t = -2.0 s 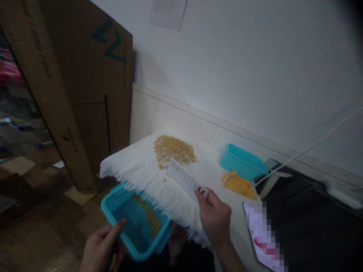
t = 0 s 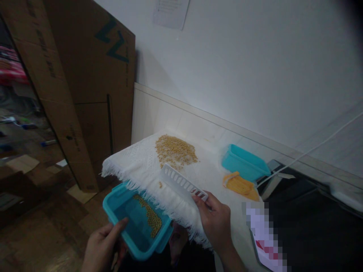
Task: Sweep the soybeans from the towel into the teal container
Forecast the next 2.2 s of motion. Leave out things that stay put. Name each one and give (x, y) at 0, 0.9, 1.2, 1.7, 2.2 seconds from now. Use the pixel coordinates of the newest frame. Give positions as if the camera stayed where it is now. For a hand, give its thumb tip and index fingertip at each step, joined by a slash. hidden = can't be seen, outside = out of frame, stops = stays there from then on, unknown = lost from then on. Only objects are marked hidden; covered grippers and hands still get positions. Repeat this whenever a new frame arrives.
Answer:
white slotted plastic scraper: (181, 185) (180, 187) (178, 190) (177, 191) (180, 187)

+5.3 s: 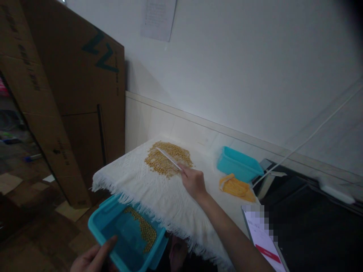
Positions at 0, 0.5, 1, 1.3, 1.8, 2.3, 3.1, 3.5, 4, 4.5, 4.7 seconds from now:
teal plastic container with soybeans: hidden (134, 239) (139, 239) (144, 236) (145, 231) (148, 241) (147, 244) (143, 243) (141, 242) (138, 242) (137, 242)
white slotted plastic scraper: (170, 159) (182, 163) (181, 165) (187, 164) (187, 163) (186, 170) (186, 180) (188, 182) (190, 184) (189, 187) (187, 188)
right hand: (183, 171)/(178, 164) (190, 176)/(187, 170) (192, 177)/(188, 171) (197, 174)/(193, 170) (198, 174)/(197, 175) (199, 180)/(196, 179) (201, 190)/(197, 187) (202, 192)/(198, 190) (204, 194)/(200, 194) (203, 197)/(201, 199) (202, 198)/(200, 201)

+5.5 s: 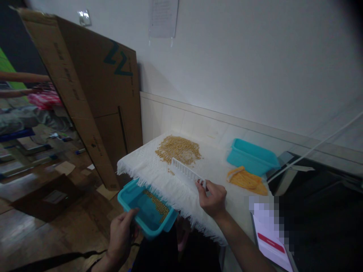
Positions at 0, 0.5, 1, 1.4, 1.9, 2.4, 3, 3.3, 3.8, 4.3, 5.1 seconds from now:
white slotted plastic scraper: (188, 173) (185, 175) (179, 176) (175, 180) (169, 184) (187, 168) (184, 168) (183, 168) (177, 172) (175, 176) (174, 182)
right hand: (199, 183)/(199, 189) (197, 186)/(196, 190) (192, 186)/(189, 185) (189, 188)/(185, 187) (184, 192)/(182, 191) (198, 176)/(197, 176) (196, 178)/(195, 177) (194, 177)/(193, 176) (191, 180)/(188, 178) (188, 183)/(185, 180) (185, 186)/(180, 182)

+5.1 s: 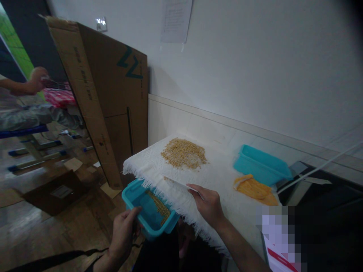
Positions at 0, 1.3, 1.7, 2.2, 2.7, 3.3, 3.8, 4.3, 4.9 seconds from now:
white slotted plastic scraper: (180, 186) (192, 169) (190, 171) (189, 170) (187, 174) (187, 174) (186, 176) stops
right hand: (192, 191)/(187, 187) (202, 181)/(201, 177) (201, 181)/(199, 178) (200, 181)/(197, 178) (199, 183)/(196, 179) (199, 183)/(196, 180) (201, 187)/(197, 184) stops

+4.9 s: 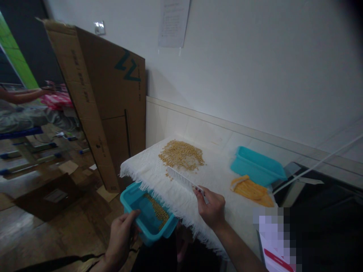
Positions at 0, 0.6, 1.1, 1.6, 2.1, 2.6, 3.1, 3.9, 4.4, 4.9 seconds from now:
white slotted plastic scraper: (184, 181) (183, 181) (185, 182) (181, 181) (176, 185) (173, 186) (173, 192) (180, 173) (178, 179) (177, 184)
right hand: (198, 191)/(195, 188) (196, 192)/(194, 190) (198, 193)/(196, 191) (193, 191)/(191, 188) (188, 191)/(184, 186) (188, 191)/(185, 188) (186, 196)/(181, 191) (191, 185)/(188, 181) (189, 187)/(185, 183) (188, 189)/(184, 185)

